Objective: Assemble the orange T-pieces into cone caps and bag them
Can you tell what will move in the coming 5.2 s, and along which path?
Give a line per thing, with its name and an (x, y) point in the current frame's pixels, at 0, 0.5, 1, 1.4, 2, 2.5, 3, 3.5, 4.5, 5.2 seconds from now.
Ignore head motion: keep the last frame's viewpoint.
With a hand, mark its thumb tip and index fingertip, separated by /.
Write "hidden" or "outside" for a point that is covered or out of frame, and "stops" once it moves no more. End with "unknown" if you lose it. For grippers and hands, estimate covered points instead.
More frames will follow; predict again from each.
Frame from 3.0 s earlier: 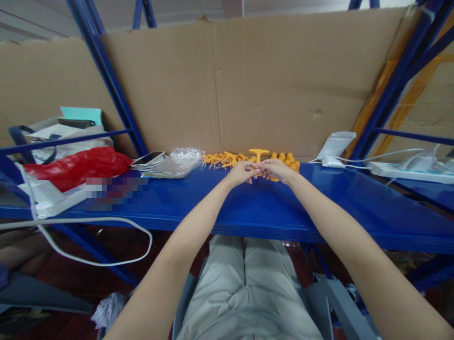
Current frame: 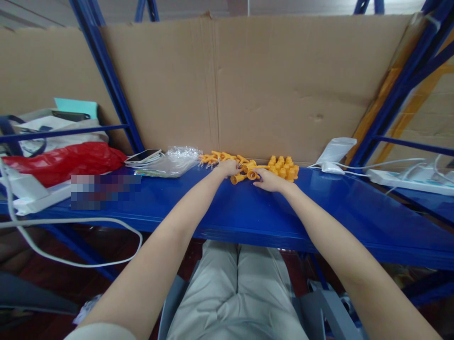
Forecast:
orange cone cap: hidden hidden (250, 156) (252, 142) (258, 149) (256, 154) (255, 154) (254, 155) stops
right hand: (254, 183)/(247, 172) (254, 183)/(247, 172) (254, 183)/(246, 172) (252, 181)/(247, 174) (261, 153)/(256, 155) (260, 147)/(261, 154) (257, 146)/(263, 158) (255, 150)/(262, 159) (253, 152)/(262, 161) (253, 161)/(261, 161)

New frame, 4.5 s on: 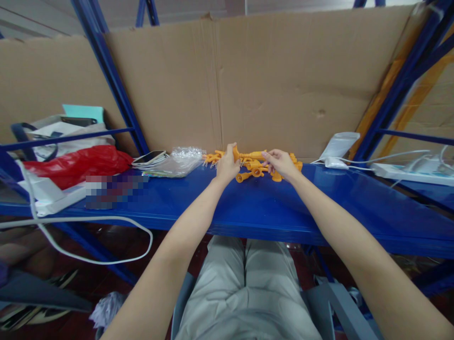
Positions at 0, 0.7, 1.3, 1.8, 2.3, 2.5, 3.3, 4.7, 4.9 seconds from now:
left hand: (236, 160)/(236, 142) (236, 161)/(236, 143) (236, 162)/(236, 143) (234, 156)/(233, 138) (234, 157)/(235, 139) (234, 158)/(235, 140) (239, 167)/(236, 155) (232, 161)/(236, 147) (233, 159)/(236, 141)
right hand: (257, 150)/(265, 158) (256, 159)/(265, 158) (257, 159)/(263, 156) (255, 157)/(261, 154) (256, 153)/(264, 155) (257, 153)/(263, 155) (257, 162)/(262, 159) (252, 160)/(260, 158) (254, 156)/(262, 156)

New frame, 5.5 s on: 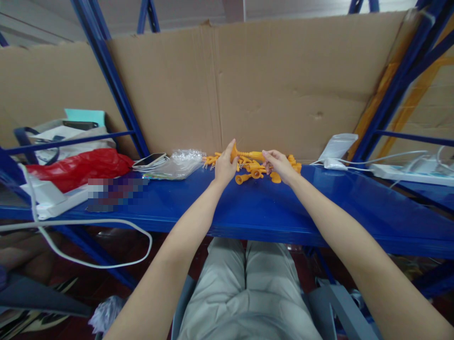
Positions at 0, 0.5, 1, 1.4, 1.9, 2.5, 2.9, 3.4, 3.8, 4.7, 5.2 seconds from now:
orange T-piece with metal spiral: (238, 154) (238, 156) (238, 157) (239, 158) (239, 158) (238, 159) (237, 157) (236, 158) (236, 158) (237, 158) (247, 163)
orange cone cap: (256, 155) (256, 157) (260, 158) (262, 159) (266, 159) (266, 164) (272, 162) (278, 164) (285, 172) (285, 172) hidden
left hand: (235, 157)/(236, 138) (235, 159)/(235, 141) (236, 160)/(235, 143) (238, 162)/(237, 146) (238, 162)/(235, 148) (234, 162)/(233, 148) (234, 162)/(231, 149) (234, 162)/(231, 149) (234, 162)/(232, 150) (235, 162)/(233, 150) (242, 167)/(245, 153)
right hand: (258, 149)/(264, 157) (256, 157)/(262, 156) (265, 164)/(262, 154) (269, 164)/(263, 155) (267, 163)/(266, 156) (266, 166)/(262, 160) (271, 166)/(269, 162) (278, 167)/(272, 164) (287, 180)/(284, 177) (290, 177)/(288, 173) (267, 164)/(263, 165)

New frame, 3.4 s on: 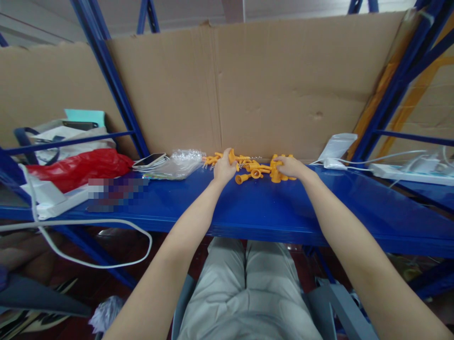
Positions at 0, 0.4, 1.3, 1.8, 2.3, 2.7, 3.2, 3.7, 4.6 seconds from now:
orange T-piece with metal spiral: (236, 158) (236, 157) (237, 158) (247, 163) (248, 168) (248, 169) (264, 159) (274, 155) (268, 155)
orange cone cap: (277, 164) (284, 172) (284, 172) hidden hidden hidden hidden hidden hidden
left hand: (234, 162)/(231, 149) (234, 162)/(232, 150) (235, 162)/(233, 149) (241, 167)/(245, 153) (244, 169)/(249, 164) (246, 169)/(248, 168) (244, 166)/(247, 168) (256, 175)/(258, 171) (253, 175)/(254, 178)
right hand: (277, 167)/(272, 163) (287, 179)/(284, 177) (290, 176)/(288, 173) (267, 164)/(263, 165) (253, 168)/(244, 166) (254, 164)/(245, 167) (253, 169)/(253, 166) (261, 165)/(259, 161) (257, 168)/(254, 164)

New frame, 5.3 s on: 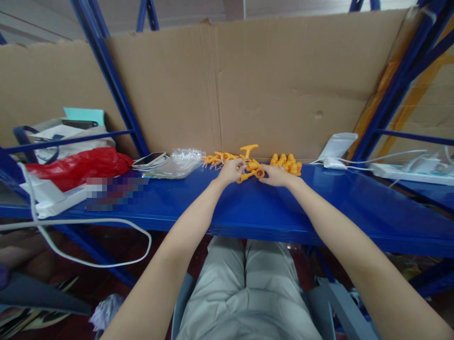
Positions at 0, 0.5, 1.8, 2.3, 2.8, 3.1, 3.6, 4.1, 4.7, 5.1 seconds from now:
orange T-piece with metal spiral: (248, 152) (244, 152) (233, 153) hidden hidden hidden hidden hidden hidden hidden
orange cone cap: (260, 173) (259, 173) (259, 173) (259, 173) (259, 173) (260, 172) (258, 172) (262, 168) (272, 152) (266, 157)
left hand: (245, 166)/(245, 170) (241, 164)/(243, 168) (237, 164)/(234, 161) (245, 158)/(245, 159) (235, 165)/(236, 166) (235, 166)/(236, 163) (238, 171)/(242, 161) (239, 171)/(243, 162) (242, 172)/(245, 163) (248, 168)/(249, 156)
right hand: (259, 179)/(253, 168) (260, 182)/(254, 171) (258, 182)/(253, 173) (259, 182)/(254, 174) (256, 179)/(256, 174) (255, 175)/(257, 174) (255, 177)/(255, 172) (258, 170)/(261, 168) (266, 154)/(265, 151) (258, 160)/(256, 151)

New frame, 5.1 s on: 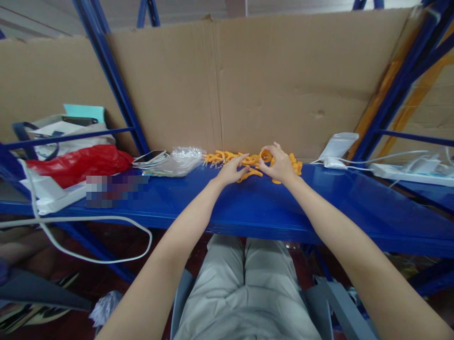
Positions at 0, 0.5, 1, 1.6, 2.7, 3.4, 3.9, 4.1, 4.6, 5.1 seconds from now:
orange cone cap: (266, 156) (260, 156) (256, 155) (255, 156) (257, 154) (256, 157) (257, 155) (258, 158) (256, 158) (272, 153)
orange T-piece with metal spiral: (253, 159) (245, 156) (239, 154) (237, 155) (239, 157) (237, 157) (238, 160) (239, 162) (236, 158) (237, 158)
left hand: (248, 167)/(249, 155) (242, 162)/(248, 151) (236, 159)/(240, 149) (234, 159)/(237, 149) (238, 161)/(240, 152) (235, 160)/(238, 152) (239, 162)/(240, 155) (240, 165)/(240, 158) (235, 161)/(237, 154) (235, 161)/(236, 154)
right hand: (259, 158)/(257, 150) (259, 161)/(253, 154) (258, 160)/(254, 151) (261, 161)/(256, 152) (268, 159)/(257, 153) (260, 162)/(256, 154) (267, 157)/(256, 153) (265, 160)/(256, 156) (261, 162)/(256, 154) (273, 157)/(271, 153)

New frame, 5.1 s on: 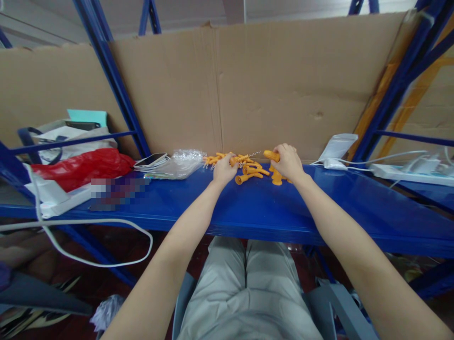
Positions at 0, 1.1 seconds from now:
orange cone cap: (272, 155) (290, 156)
right hand: (273, 159)/(271, 154) (285, 158)/(289, 151)

